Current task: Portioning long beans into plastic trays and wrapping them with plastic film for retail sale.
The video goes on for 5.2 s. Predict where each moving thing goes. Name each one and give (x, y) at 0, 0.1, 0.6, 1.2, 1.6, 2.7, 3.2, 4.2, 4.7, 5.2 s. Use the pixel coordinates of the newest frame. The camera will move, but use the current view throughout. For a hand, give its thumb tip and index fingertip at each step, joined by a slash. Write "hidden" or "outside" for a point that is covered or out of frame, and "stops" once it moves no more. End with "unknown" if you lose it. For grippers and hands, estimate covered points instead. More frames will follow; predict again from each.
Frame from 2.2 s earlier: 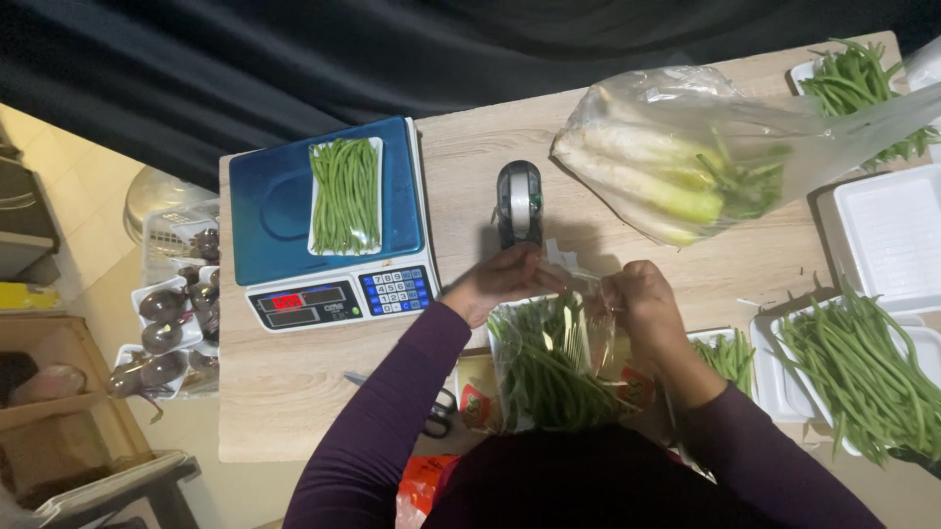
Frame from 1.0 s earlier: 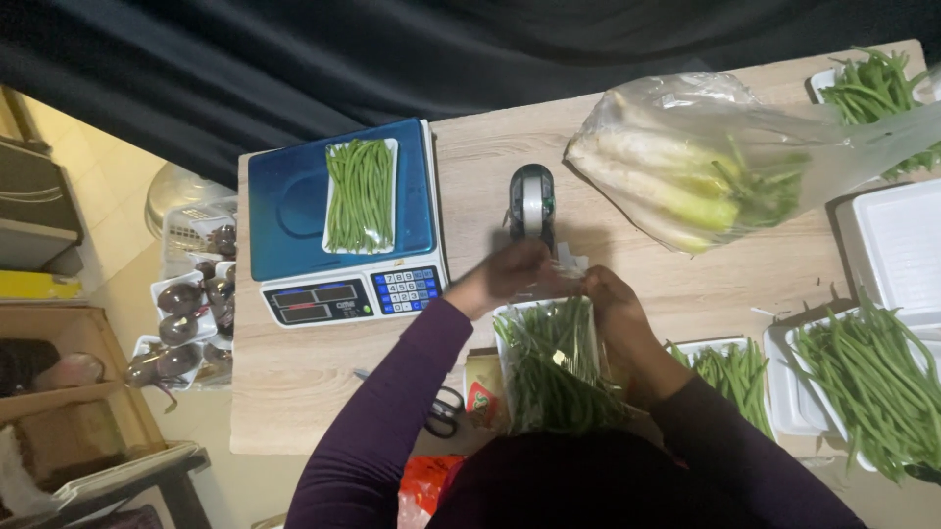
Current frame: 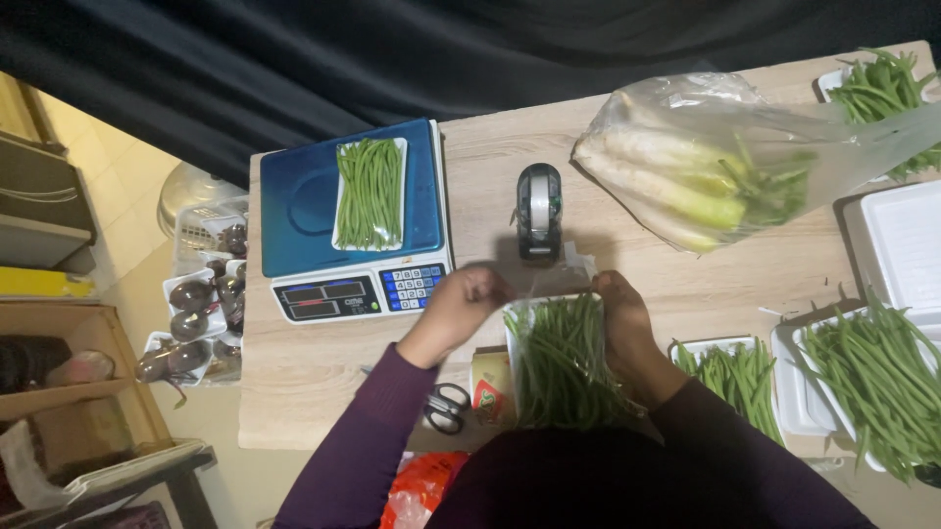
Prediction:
white tray of green beans being wrapped in film: (563, 364) (564, 364) (560, 367) (560, 361) (563, 364) (559, 361) (557, 347) (573, 432) (571, 450) (565, 453)
yellow roll of cling film: (494, 388) (494, 388) (494, 388) (494, 388) (494, 388) (494, 388) (608, 369) (561, 329) (560, 344) (560, 344)
left hand: (508, 292)/(511, 290) (479, 274)/(487, 276) (494, 288)/(486, 302) (507, 268)/(515, 272) (518, 300)/(506, 320) (517, 302)/(555, 316) (523, 280)/(558, 291) (518, 369)/(521, 373) (555, 384)/(575, 386) (557, 366)/(556, 378)
right hand: (608, 276)/(596, 289) (609, 276)/(597, 289) (602, 273)/(592, 283) (609, 277)/(599, 283) (597, 299)/(584, 288) (601, 319)/(580, 308) (632, 360)/(621, 330) (632, 300)/(641, 287) (664, 380)/(597, 385) (626, 356)/(596, 374)

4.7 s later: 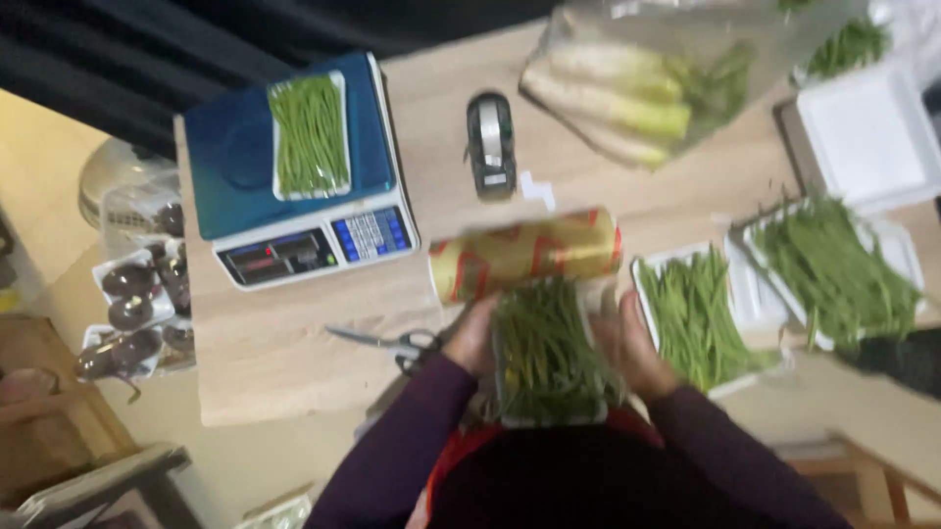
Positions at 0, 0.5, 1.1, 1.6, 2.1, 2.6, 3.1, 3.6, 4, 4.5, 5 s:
white tray of green beans being wrapped in film: (548, 353) (543, 360) (557, 355) (544, 368) (542, 402) (522, 361) (547, 364) (540, 360) (528, 359) (500, 382) (466, 396)
black-handled scissors: (391, 345) (391, 345) (391, 345) (391, 345) (391, 345) (386, 308) (664, 266) (649, 279) (589, 284) (474, 295) (569, 288)
left hand: (527, 294)/(547, 295) (527, 275)/(529, 294) (467, 322)/(468, 313) (511, 293)/(539, 303) (493, 325)/(492, 286) (438, 294)/(458, 280) (527, 283)/(554, 293) (522, 275)/(558, 294) (510, 270)/(542, 290) (493, 293)/(526, 318) (421, 311)/(458, 299)
right hand: (633, 269)/(569, 292) (595, 259)/(568, 282) (586, 262)/(571, 279) (590, 281)/(576, 298) (408, 361)/(403, 345) (395, 314)/(408, 308) (667, 313)/(657, 259) (683, 311)/(666, 281) (614, 306)/(604, 288) (510, 314)/(507, 281) (553, 320)/(561, 290)

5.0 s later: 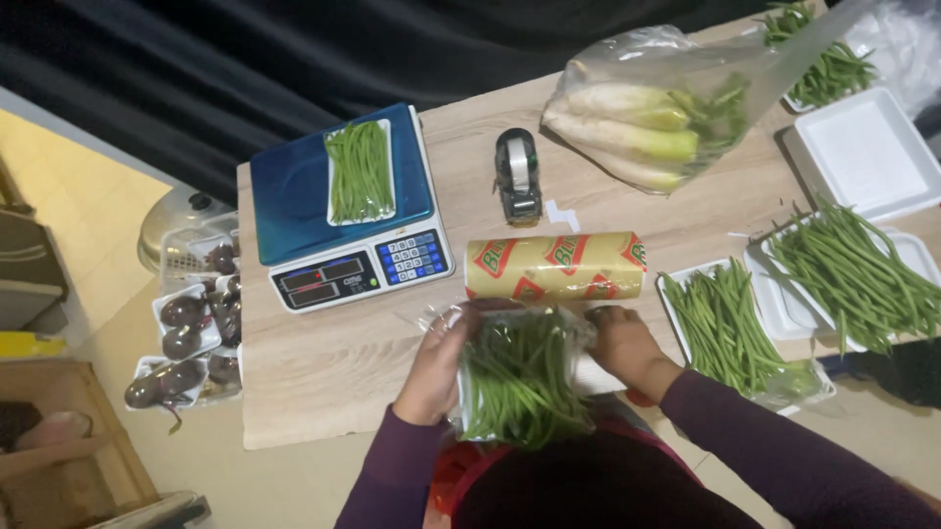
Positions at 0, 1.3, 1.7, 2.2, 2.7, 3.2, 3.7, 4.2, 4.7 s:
white tray of green beans being wrapped in film: (518, 375) (534, 394) (508, 369) (500, 338) (492, 330) (500, 340) (511, 347) (501, 365) (521, 393)
left hand: (474, 305)/(504, 300) (467, 323)/(496, 313) (437, 326)/(485, 312) (413, 302)/(473, 280) (396, 303)/(460, 276) (406, 310)/(471, 282) (422, 326)/(481, 296) (411, 336)/(474, 309) (436, 365)/(483, 342)
right hand: (582, 348)/(587, 320) (575, 308)/(579, 303) (587, 321)/(576, 305) (581, 341)/(568, 337) (599, 346)/(597, 347) (636, 327)/(630, 324) (581, 291)/(580, 300) (584, 311)/(579, 324) (576, 372)/(586, 391)

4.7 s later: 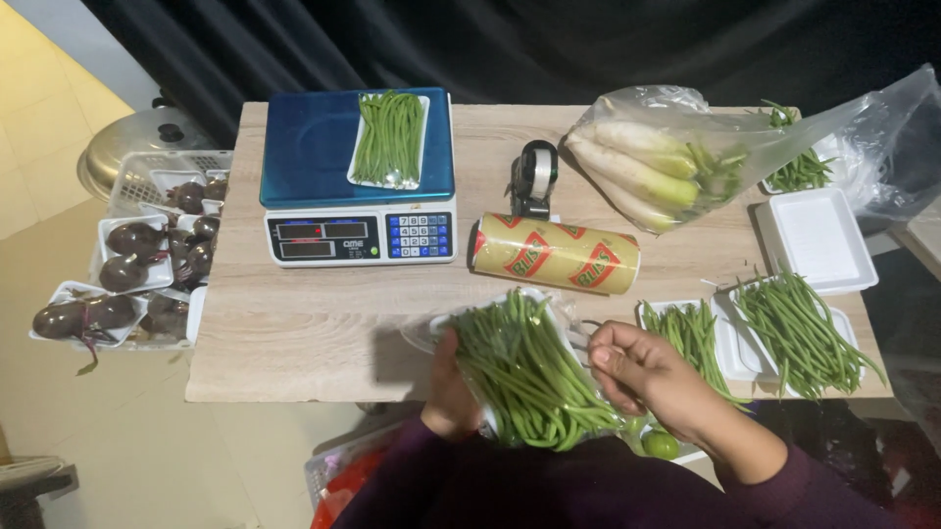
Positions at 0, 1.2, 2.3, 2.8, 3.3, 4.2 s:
white tray of green beans being wrapped in film: (529, 369) (496, 320) (471, 332) (516, 342) (523, 343) (511, 311)
left hand: (450, 329)/(499, 316) (412, 274)/(459, 261) (398, 296)/(457, 284) (443, 306)/(494, 296) (449, 312)/(504, 305) (421, 289)/(469, 255)
right hand: (594, 352)/(601, 370) (570, 295)/(565, 301) (573, 310)/(566, 305) (560, 298)/(556, 295) (565, 310)/(558, 302) (595, 290)/(574, 270)

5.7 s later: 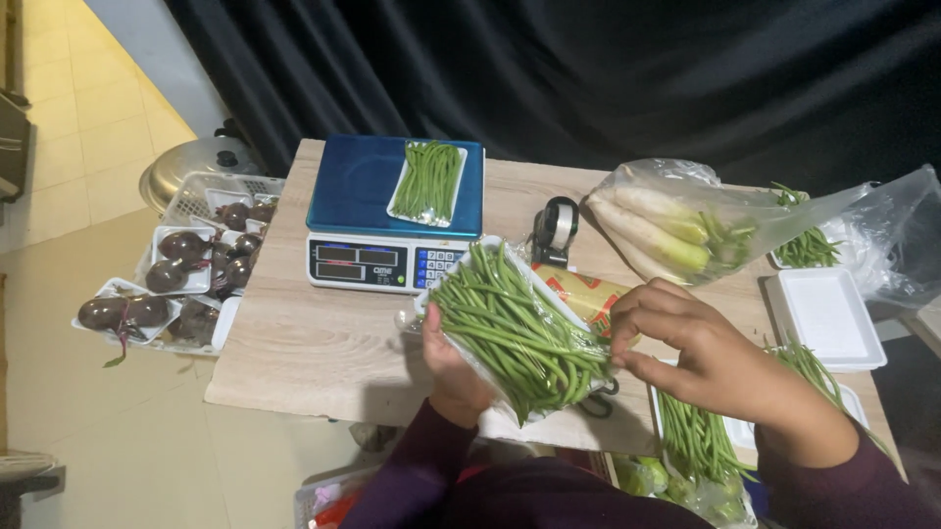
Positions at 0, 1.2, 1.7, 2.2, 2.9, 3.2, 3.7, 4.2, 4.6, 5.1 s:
white tray of green beans being wrapped in film: (515, 331) (528, 337) (545, 351) (555, 363) (572, 380) (577, 398) (583, 409) (558, 403) (499, 392) (500, 391)
left hand: (427, 310)/(472, 277) (456, 305)/(515, 284) (458, 319)/(519, 296) (474, 318)/(530, 309) (503, 344)/(562, 325) (502, 350)/(563, 341) (508, 347)/(570, 347) (479, 335)/(542, 315) (403, 324)/(460, 310) (408, 329)/(451, 322)
right hand: (615, 365)/(613, 363) (591, 378)/(589, 372) (667, 344)/(660, 356) (679, 331)/(683, 350) (642, 292)/(647, 309) (657, 308)/(660, 323) (597, 340)/(583, 337) (566, 359)/(551, 356) (594, 408)/(590, 425) (577, 392)/(588, 399)

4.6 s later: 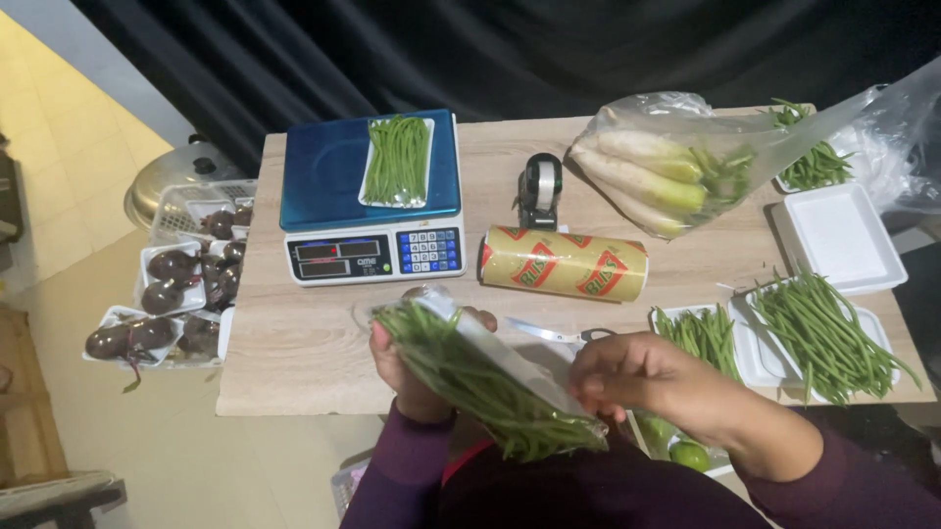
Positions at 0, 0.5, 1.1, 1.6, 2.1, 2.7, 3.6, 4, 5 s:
white tray of green beans being wrapped in film: (485, 382) (481, 385) (465, 386) (477, 374) (509, 332) (541, 334) (530, 288) (560, 326) (555, 338)
left hand: (376, 326)/(433, 304) (375, 336)/(419, 322) (364, 341)/(414, 320) (376, 324)/(424, 307) (414, 290)/(460, 276) (494, 247)/(558, 266) (438, 291)/(495, 249) (489, 320)/(541, 289) (491, 307)/(549, 307)
right hand: (581, 390)/(579, 407) (561, 376)/(572, 382) (550, 394)/(553, 405) (568, 342)/(570, 356) (551, 368)/(528, 348) (616, 251)/(579, 255) (625, 311)/(613, 272) (603, 283)/(604, 281) (634, 268)/(628, 271)

